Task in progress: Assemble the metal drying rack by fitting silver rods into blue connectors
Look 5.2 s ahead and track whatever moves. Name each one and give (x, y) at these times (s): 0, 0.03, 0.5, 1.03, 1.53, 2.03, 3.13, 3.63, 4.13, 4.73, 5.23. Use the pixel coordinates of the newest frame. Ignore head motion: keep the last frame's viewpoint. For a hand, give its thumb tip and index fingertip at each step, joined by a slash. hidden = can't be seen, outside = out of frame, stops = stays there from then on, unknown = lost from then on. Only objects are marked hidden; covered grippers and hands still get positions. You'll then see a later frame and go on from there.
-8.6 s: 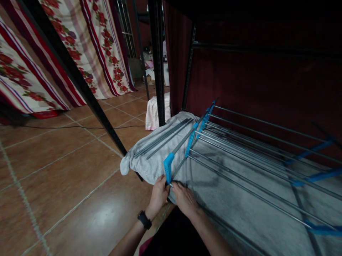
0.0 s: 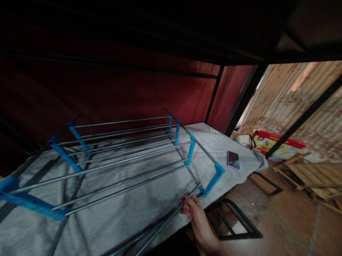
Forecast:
metal drying rack with blue connectors: (136, 160) (136, 160) (136, 160) (136, 160) (136, 160) (136, 160) (136, 160) (129, 159) (134, 164) (130, 165) (126, 165)
silver metal rod: (147, 243) (147, 243) (142, 237) (136, 207) (136, 195) (125, 187) (135, 174) (128, 172) (134, 174) (139, 174) (129, 177)
right hand: (187, 197)/(186, 200) (187, 197)/(187, 200) (188, 187)/(188, 188) (179, 163)/(179, 165) (177, 158)/(179, 161) (187, 159)/(189, 157) (191, 157)/(192, 152) (190, 157)/(190, 149) (148, 177)/(137, 171) (151, 172)/(140, 171) (112, 188)/(101, 183)

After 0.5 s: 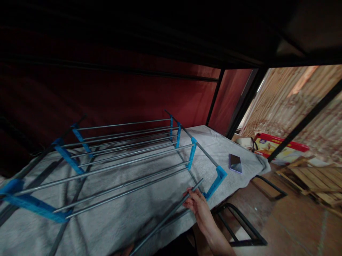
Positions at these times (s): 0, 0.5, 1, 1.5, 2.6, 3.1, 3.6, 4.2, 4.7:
metal drying rack with blue connectors: (138, 162) (138, 162) (138, 162) (138, 162) (138, 163) (131, 161) (135, 166) (131, 168) (128, 167)
silver metal rod: (143, 242) (137, 210) (137, 198) (127, 190) (136, 176) (130, 175) (135, 176) (140, 176) (131, 179)
right hand: (190, 191)/(189, 192) (181, 166)/(181, 168) (179, 161)/(180, 164) (188, 161)/(190, 160) (193, 159)/(193, 155) (192, 160)/(191, 152) (149, 180)/(139, 174) (153, 175)/(141, 174) (113, 190)/(103, 186)

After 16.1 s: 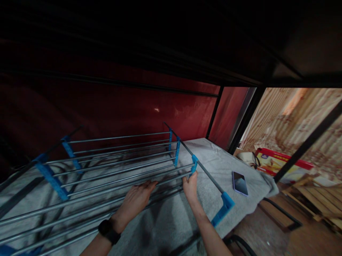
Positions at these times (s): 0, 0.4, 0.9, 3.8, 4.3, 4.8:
silver metal rod: (128, 197) (128, 196) (128, 196) (123, 195) stops

